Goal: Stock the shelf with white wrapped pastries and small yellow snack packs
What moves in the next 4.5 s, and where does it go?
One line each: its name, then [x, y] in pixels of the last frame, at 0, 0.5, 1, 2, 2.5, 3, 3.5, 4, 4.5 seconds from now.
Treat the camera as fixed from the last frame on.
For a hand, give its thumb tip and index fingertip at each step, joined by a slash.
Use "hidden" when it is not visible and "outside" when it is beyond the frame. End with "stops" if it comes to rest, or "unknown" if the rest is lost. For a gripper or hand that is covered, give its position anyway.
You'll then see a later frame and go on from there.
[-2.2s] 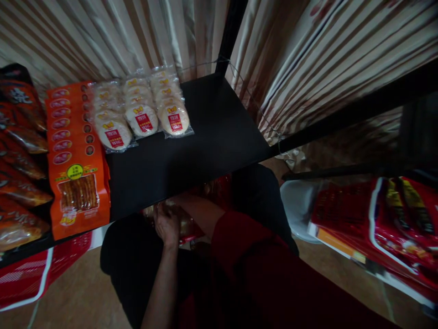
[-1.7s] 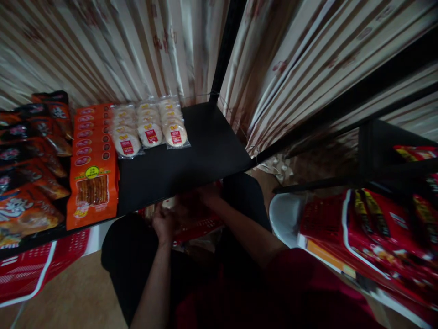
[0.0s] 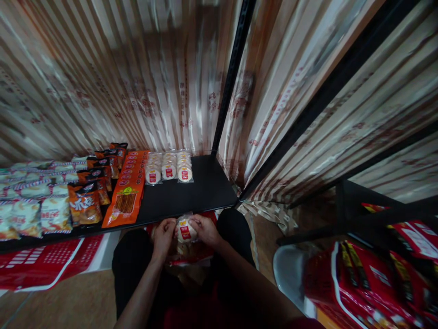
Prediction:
white wrapped pastry with red label: [185, 229] [186, 220] [179, 215] [172, 195] [170, 186] [166, 182] [168, 179] [168, 177] [169, 176]
left hand: [176, 221]/[176, 223] [178, 220]/[179, 222] [170, 216]/[171, 218] [164, 198]/[164, 196] [165, 195]/[161, 188] [164, 192]/[162, 185] [164, 188]/[163, 182] stops
right hand: [189, 222]/[187, 224] [190, 210]/[188, 213] [186, 213]/[186, 212] [178, 200]/[176, 195] [176, 194]/[176, 183] [171, 194]/[172, 181] [170, 194]/[170, 178] [168, 193]/[168, 182] [165, 194]/[163, 184]

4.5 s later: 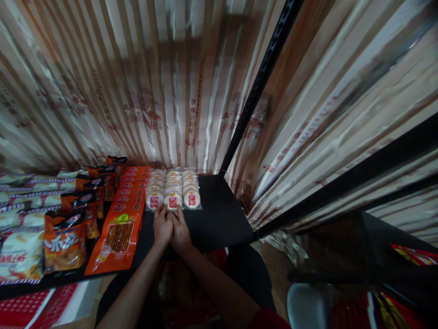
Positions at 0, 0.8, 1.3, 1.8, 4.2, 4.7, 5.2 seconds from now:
left hand: [169, 214]/[168, 206] [174, 211]/[176, 200] [175, 210]/[178, 199] [173, 218]/[180, 209] [177, 280]/[182, 282] [170, 278]/[175, 280] [169, 279]/[173, 279]
right hand: [169, 226]/[167, 212] [169, 224]/[168, 209] [170, 224]/[170, 207] [175, 221]/[173, 209] [184, 286]/[178, 282] [187, 296]/[182, 275] [188, 304]/[185, 273]

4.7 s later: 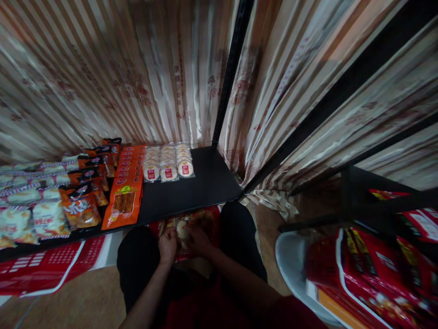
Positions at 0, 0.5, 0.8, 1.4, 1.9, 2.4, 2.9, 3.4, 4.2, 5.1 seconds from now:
white wrapped pastry with red label: [183, 230] [183, 232] [183, 231] [179, 235] [176, 240] [179, 237] [175, 231] [175, 227] [171, 227] [158, 189]
left hand: [172, 230]/[177, 231] [170, 229]/[174, 230] [172, 227]/[175, 228] [168, 223]/[171, 225] [166, 225]/[169, 226] [170, 224]/[173, 224] [167, 225]/[171, 222] [167, 226]/[161, 217] [165, 220]/[162, 211] [160, 208]/[162, 198]
right hand: [188, 242]/[183, 229] [189, 246]/[184, 226] [190, 246]/[186, 226] [185, 252]/[183, 227] [184, 243]/[183, 229] [185, 239]/[182, 230] [181, 244]/[173, 235] [176, 246]/[167, 236] [176, 229]/[178, 228] [164, 190]/[163, 191]

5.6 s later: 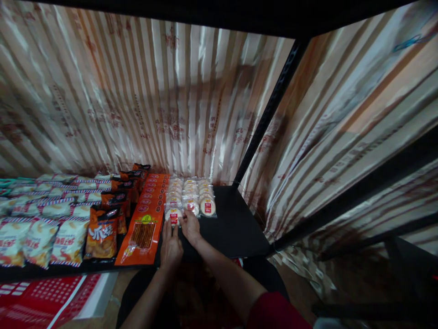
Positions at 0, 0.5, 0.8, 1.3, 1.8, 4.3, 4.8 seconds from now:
left hand: [174, 239]/[178, 224] [174, 235]/[177, 220] [174, 233]/[178, 220] [176, 231]/[179, 221] [177, 232]/[179, 223] [197, 307]/[199, 289] [197, 291]/[196, 286]
right hand: [182, 218]/[179, 215] [181, 217]/[178, 209] [182, 217]/[180, 208] [182, 221]/[179, 213] [182, 226]/[177, 219] [210, 295]/[203, 289] [216, 297]/[209, 295]

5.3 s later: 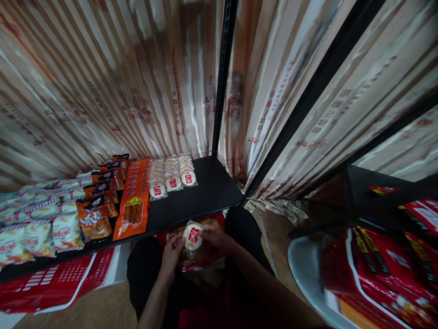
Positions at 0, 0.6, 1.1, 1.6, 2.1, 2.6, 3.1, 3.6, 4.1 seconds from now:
white wrapped pastry with red label: [194, 236] [184, 228] [189, 235] [190, 232] [184, 216] [178, 206] [176, 197] [175, 190] [174, 189]
left hand: [186, 239]/[185, 236] [178, 235]/[174, 230] [185, 236]/[184, 229] [185, 228]/[181, 222] [173, 216]/[173, 214] [170, 217]/[173, 211] [172, 209]/[174, 201] [174, 205]/[175, 196] [174, 205]/[176, 196]
right hand: [197, 233]/[196, 236] [188, 234]/[186, 230] [191, 230]/[192, 219] [195, 230]/[196, 235] [188, 216]/[191, 221] [182, 207]/[184, 209] [182, 196]/[181, 199] [181, 190]/[179, 191] [181, 189]/[180, 187]

